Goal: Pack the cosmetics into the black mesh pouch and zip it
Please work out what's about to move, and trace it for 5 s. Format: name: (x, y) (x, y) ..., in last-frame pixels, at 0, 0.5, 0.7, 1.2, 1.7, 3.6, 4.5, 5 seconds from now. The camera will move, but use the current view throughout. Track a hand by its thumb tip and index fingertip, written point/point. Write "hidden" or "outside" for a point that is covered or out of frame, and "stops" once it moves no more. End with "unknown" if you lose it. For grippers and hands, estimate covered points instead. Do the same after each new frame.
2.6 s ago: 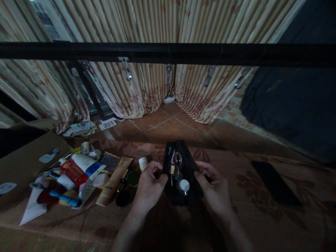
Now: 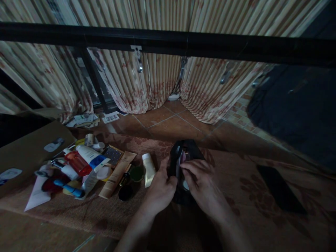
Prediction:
blue and black toothbrush: (66, 186) (66, 186) (66, 186) (66, 186) (66, 186) (56, 191) (163, 151) (165, 157)
left hand: (173, 177)/(174, 157) (174, 173)/(173, 155) (174, 172)/(173, 156) (179, 171)/(173, 157) (157, 165)/(153, 155) (64, 184)/(54, 188) (164, 148)/(166, 146) (165, 153)/(166, 155)
right hand: (186, 171)/(179, 167) (198, 170)/(192, 166) (204, 171)/(199, 165) (213, 167)/(211, 162) (213, 167)/(211, 163) (216, 174)/(214, 167) (225, 169)/(220, 164) (218, 170)/(215, 164)

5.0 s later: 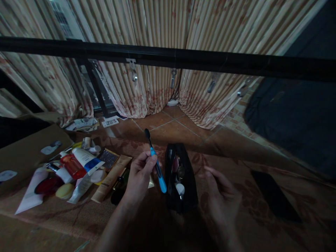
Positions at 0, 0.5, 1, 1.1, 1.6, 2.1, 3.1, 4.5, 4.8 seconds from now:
blue and black toothbrush: (155, 160) (157, 159) (165, 165) (165, 166) (172, 172) (174, 176) hidden hidden hidden
left hand: (156, 157)/(158, 159) (158, 158)/(160, 154) (167, 165)/(169, 162) (167, 166)/(169, 163) (177, 177)/(178, 172) (176, 174)/(176, 184) (175, 175)/(180, 168) (167, 173)/(164, 161) (166, 172)/(163, 161)
right hand: (208, 174)/(206, 169) (203, 173)/(201, 168) (203, 172)/(201, 167) (203, 172)/(201, 168) (204, 173)/(202, 167) (204, 173)/(202, 168) (202, 173)/(201, 168) stops

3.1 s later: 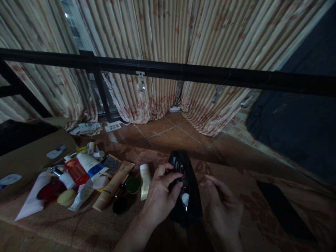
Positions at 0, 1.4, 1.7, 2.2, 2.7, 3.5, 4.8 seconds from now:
left hand: (180, 183)/(184, 177) (171, 181)/(168, 168) (170, 180)/(167, 168) (171, 173)/(169, 167) (169, 177)/(165, 168) (167, 177)/(164, 170) (181, 179)/(179, 185)
right hand: (208, 182)/(206, 178) (206, 183)/(203, 177) (206, 183)/(204, 177) (205, 183)/(202, 178) (205, 182)/(202, 178) (205, 182)/(203, 178) (197, 183)/(192, 178)

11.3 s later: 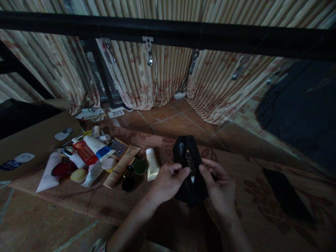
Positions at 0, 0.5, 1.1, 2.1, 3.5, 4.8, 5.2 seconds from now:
left hand: (190, 170)/(187, 181) (189, 168)/(184, 181) (188, 168)/(184, 181) (188, 168)/(183, 181) (191, 168)/(187, 173) (180, 156)/(176, 166) (181, 157)/(176, 166)
right hand: (201, 167)/(201, 161) (203, 166)/(201, 160) (204, 166)/(202, 160) (203, 166)/(201, 166) (201, 166)/(199, 167) (208, 164)/(205, 169) (212, 163)/(208, 170)

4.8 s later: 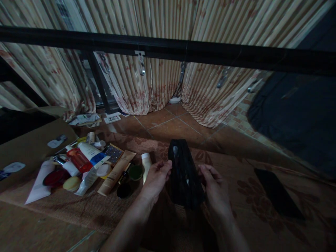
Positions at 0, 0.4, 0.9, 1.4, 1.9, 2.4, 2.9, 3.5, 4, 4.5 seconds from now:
right hand: (201, 166)/(198, 171) (204, 166)/(202, 173) (204, 166)/(201, 171) (203, 166)/(202, 173) (204, 166)/(203, 173) stops

